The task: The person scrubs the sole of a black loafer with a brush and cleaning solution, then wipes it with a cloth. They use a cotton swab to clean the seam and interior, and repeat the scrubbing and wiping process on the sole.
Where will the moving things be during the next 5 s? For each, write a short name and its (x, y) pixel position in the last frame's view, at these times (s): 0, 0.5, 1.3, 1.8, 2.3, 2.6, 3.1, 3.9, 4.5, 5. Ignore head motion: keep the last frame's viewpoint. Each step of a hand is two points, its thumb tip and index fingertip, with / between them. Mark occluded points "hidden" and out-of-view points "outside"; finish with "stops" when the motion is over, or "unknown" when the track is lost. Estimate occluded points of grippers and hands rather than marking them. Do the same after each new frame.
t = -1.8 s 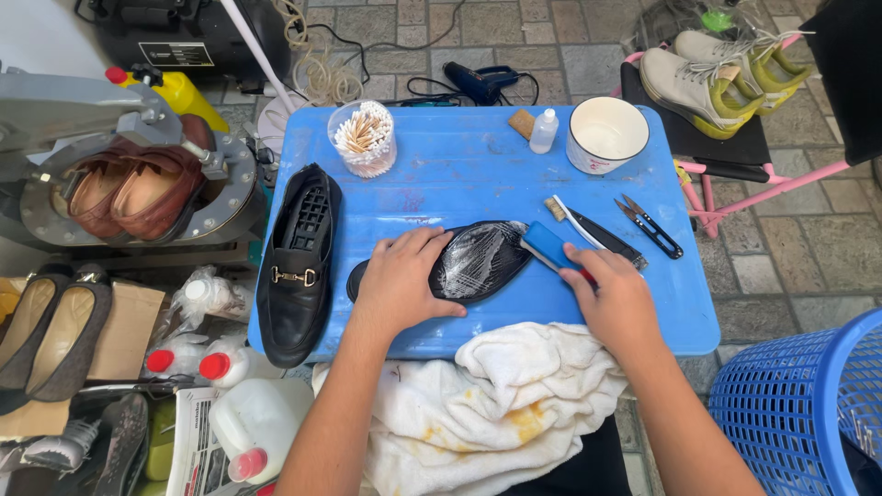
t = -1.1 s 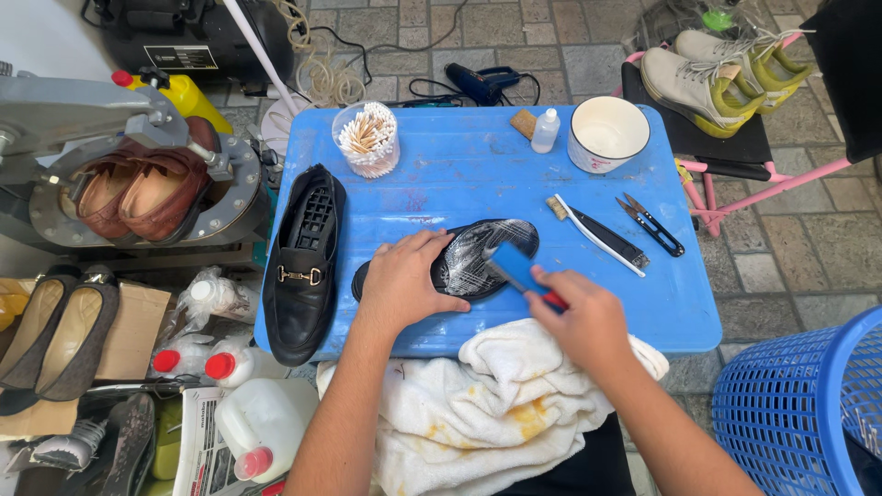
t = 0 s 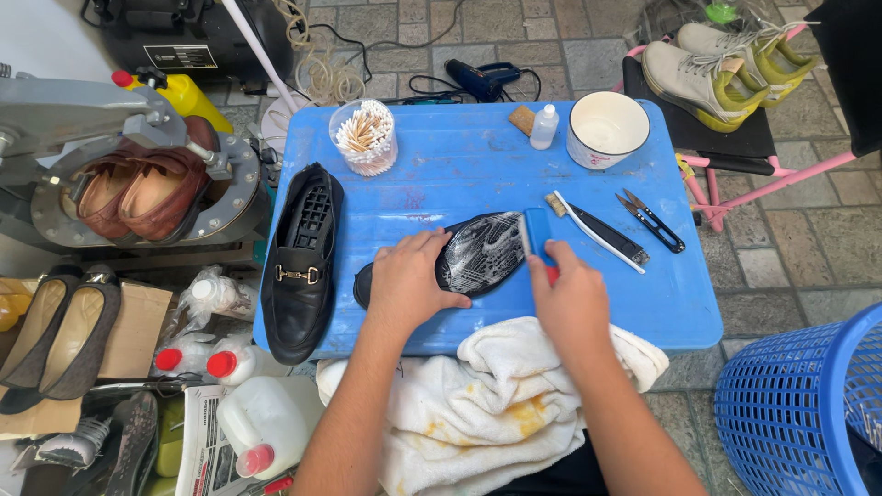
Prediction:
blue scrub brush with red handle: (537, 240) (503, 233) (512, 230) (498, 221) (492, 219) (516, 220) (526, 220) (499, 224) (501, 220) (528, 220)
right hand: (531, 255)/(547, 244) (498, 253)/(511, 239) (504, 245)/(519, 230) (497, 243)/(509, 230) (487, 238)/(502, 222) (510, 235)/(525, 222) (521, 236)/(538, 226) (498, 250)/(510, 231) (501, 244)/(513, 226) (525, 237)/(539, 224)

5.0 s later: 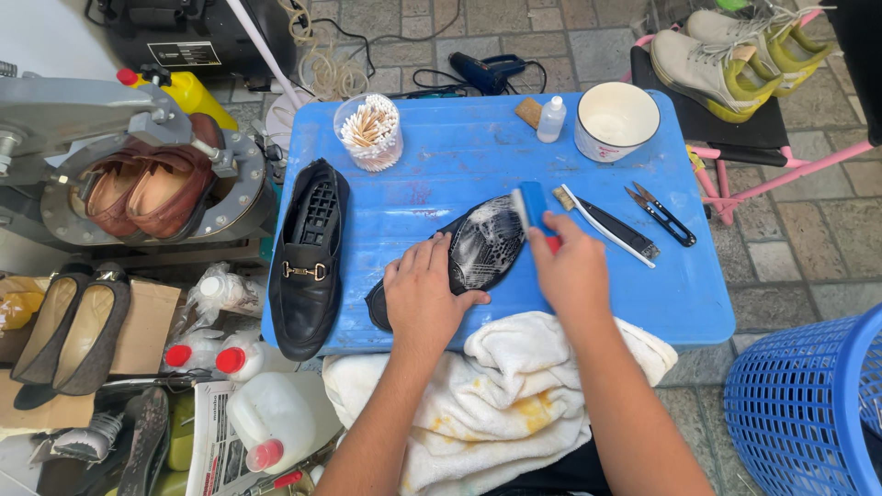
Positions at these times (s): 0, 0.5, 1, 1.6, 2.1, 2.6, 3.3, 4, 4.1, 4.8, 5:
blue scrub brush with red handle: (535, 214) (550, 201) (547, 206) (544, 214) (514, 210) (532, 216) (487, 229) (533, 226) (511, 227) (486, 218) (537, 215)
right hand: (531, 231)/(546, 218) (548, 225)/(563, 209) (551, 233)/(556, 209) (539, 231)/(554, 208) (514, 234)/(524, 211) (529, 234)/(542, 213) (486, 251)/(496, 223) (529, 244)/(544, 223) (504, 247)/(517, 223) (488, 245)/(499, 221) (531, 228)/(547, 211)

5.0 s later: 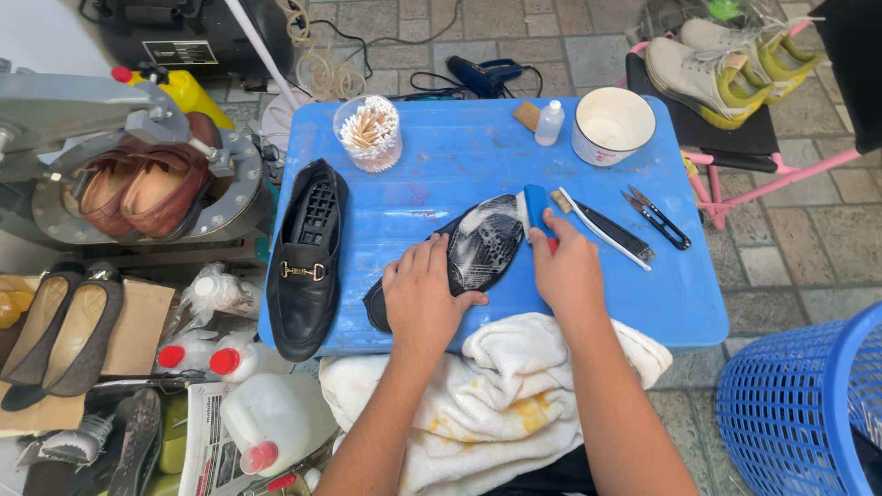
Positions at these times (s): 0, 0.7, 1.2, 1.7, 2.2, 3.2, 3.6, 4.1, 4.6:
blue scrub brush with red handle: (537, 215) (488, 223) (486, 222) (480, 226) (488, 224) (577, 269) (524, 239) (521, 242) (568, 256)
black loafer with soapy patterned sole: (448, 262) (447, 260) (447, 262) (446, 260) (446, 261) (452, 275) (453, 277) (452, 281) (455, 275)
left hand: (486, 304)/(441, 236) (487, 304)/(439, 235) (486, 302)/(439, 236) (485, 304)/(438, 235) (486, 303)/(438, 235) (467, 327)/(455, 250) stops
right hand: (531, 228)/(547, 211) (486, 246)/(496, 219) (485, 244)/(496, 217) (481, 252)/(491, 226) (490, 250)/(501, 227) (590, 293)/(586, 262) (536, 261)/(534, 232) (532, 266)/(533, 237) (578, 280)/(579, 252)

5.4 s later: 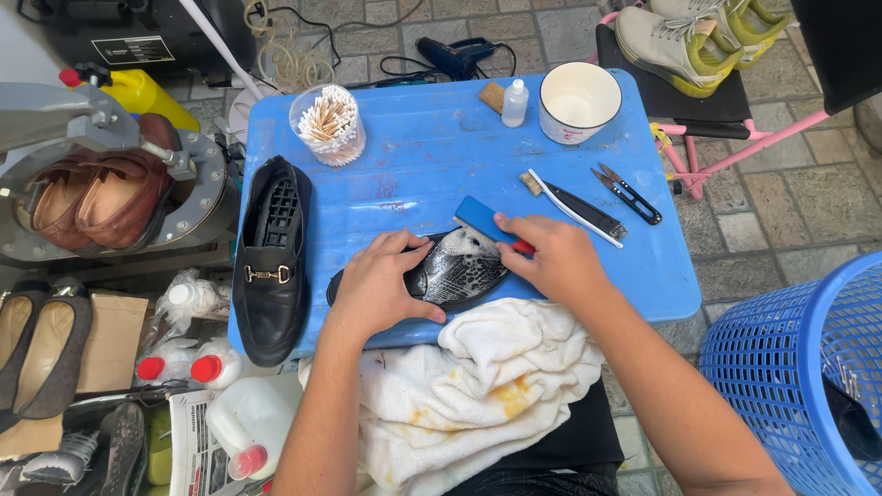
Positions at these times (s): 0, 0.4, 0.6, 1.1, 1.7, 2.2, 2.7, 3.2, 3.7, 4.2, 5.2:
blue scrub brush with red handle: (488, 225) (552, 255) (500, 223) (535, 251) (571, 253) (495, 223) (517, 227) (556, 242) (486, 237) (450, 255) (465, 264)
black loafer with soapy patterned sole: (423, 274) (425, 272) (425, 269) (418, 267) (424, 267) (419, 269) (421, 269) (425, 268) (420, 247) stops
left hand: (439, 324)/(429, 246) (440, 322)/(429, 247) (439, 320)/(430, 245) (434, 319)/(426, 245) (438, 319)/(427, 245) (437, 319)/(426, 245) (439, 315)/(421, 245) (441, 314)/(424, 244) (444, 290)/(412, 225) (425, 293)/(404, 228) (423, 293)/(400, 231)
right hand: (504, 250)/(502, 222) (560, 278)/(561, 250) (511, 251)/(511, 222) (544, 277)/(543, 247) (581, 278)/(583, 247) (508, 245)/(506, 218) (526, 251)/(525, 222) (566, 264)/(564, 236) (502, 262)/(495, 230) (468, 279)/(455, 250) (485, 285)/(472, 257)

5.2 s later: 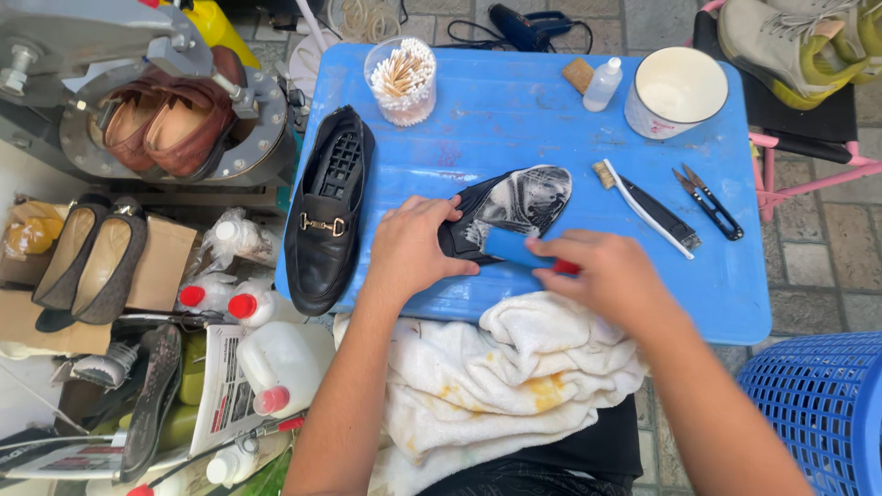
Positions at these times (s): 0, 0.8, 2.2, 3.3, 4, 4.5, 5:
blue scrub brush with red handle: (522, 252) (531, 241) (619, 233) (560, 205) (565, 203) (553, 197) (581, 207)
black loafer with soapy patterned sole: (477, 220) (480, 221) (478, 239) (483, 241) (480, 238) stops
left hand: (472, 275)/(458, 208) (473, 274)/(460, 209) (471, 285)/(474, 220) stops
right hand: (540, 278)/(531, 246) (547, 274)/(539, 239) (622, 260)/(633, 231) (570, 233)/(576, 205) (577, 229)/(584, 203) (564, 224)/(575, 205) (590, 233)/(600, 205)

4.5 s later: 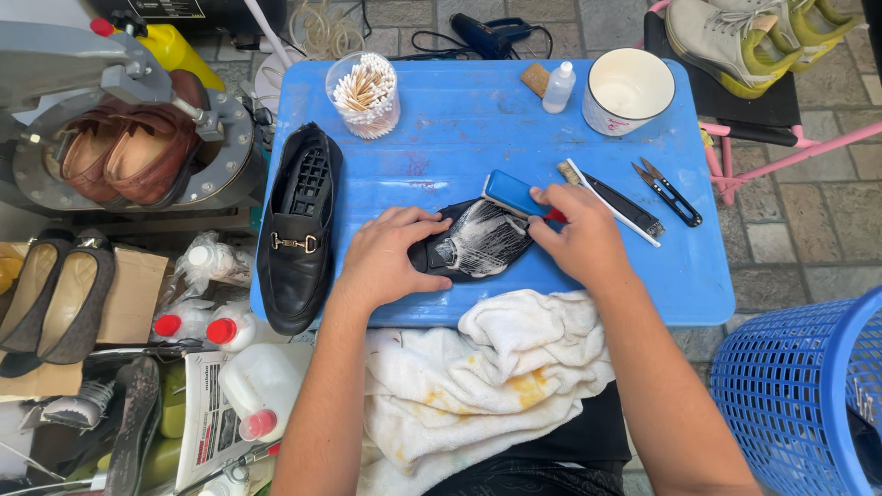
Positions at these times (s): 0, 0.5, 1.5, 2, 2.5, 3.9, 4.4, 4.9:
blue scrub brush with red handle: (520, 197) (547, 206) (578, 237) (581, 239) (520, 218) (498, 244) (528, 229) (502, 255)
left hand: (445, 289)/(445, 225) (442, 292)/(445, 227) (440, 297)/(450, 235) (439, 296)/(450, 234) (442, 288)/(434, 234) (442, 272)/(424, 221) (445, 277)/(427, 226) (441, 289)/(436, 232)
right hand: (532, 223)/(541, 203) (557, 230)/(565, 202) (592, 257)/(597, 233) (585, 254)/(598, 239) (527, 238)/(538, 218) (503, 264)/(517, 251) (531, 251)/(546, 234) (515, 277)/(518, 251)

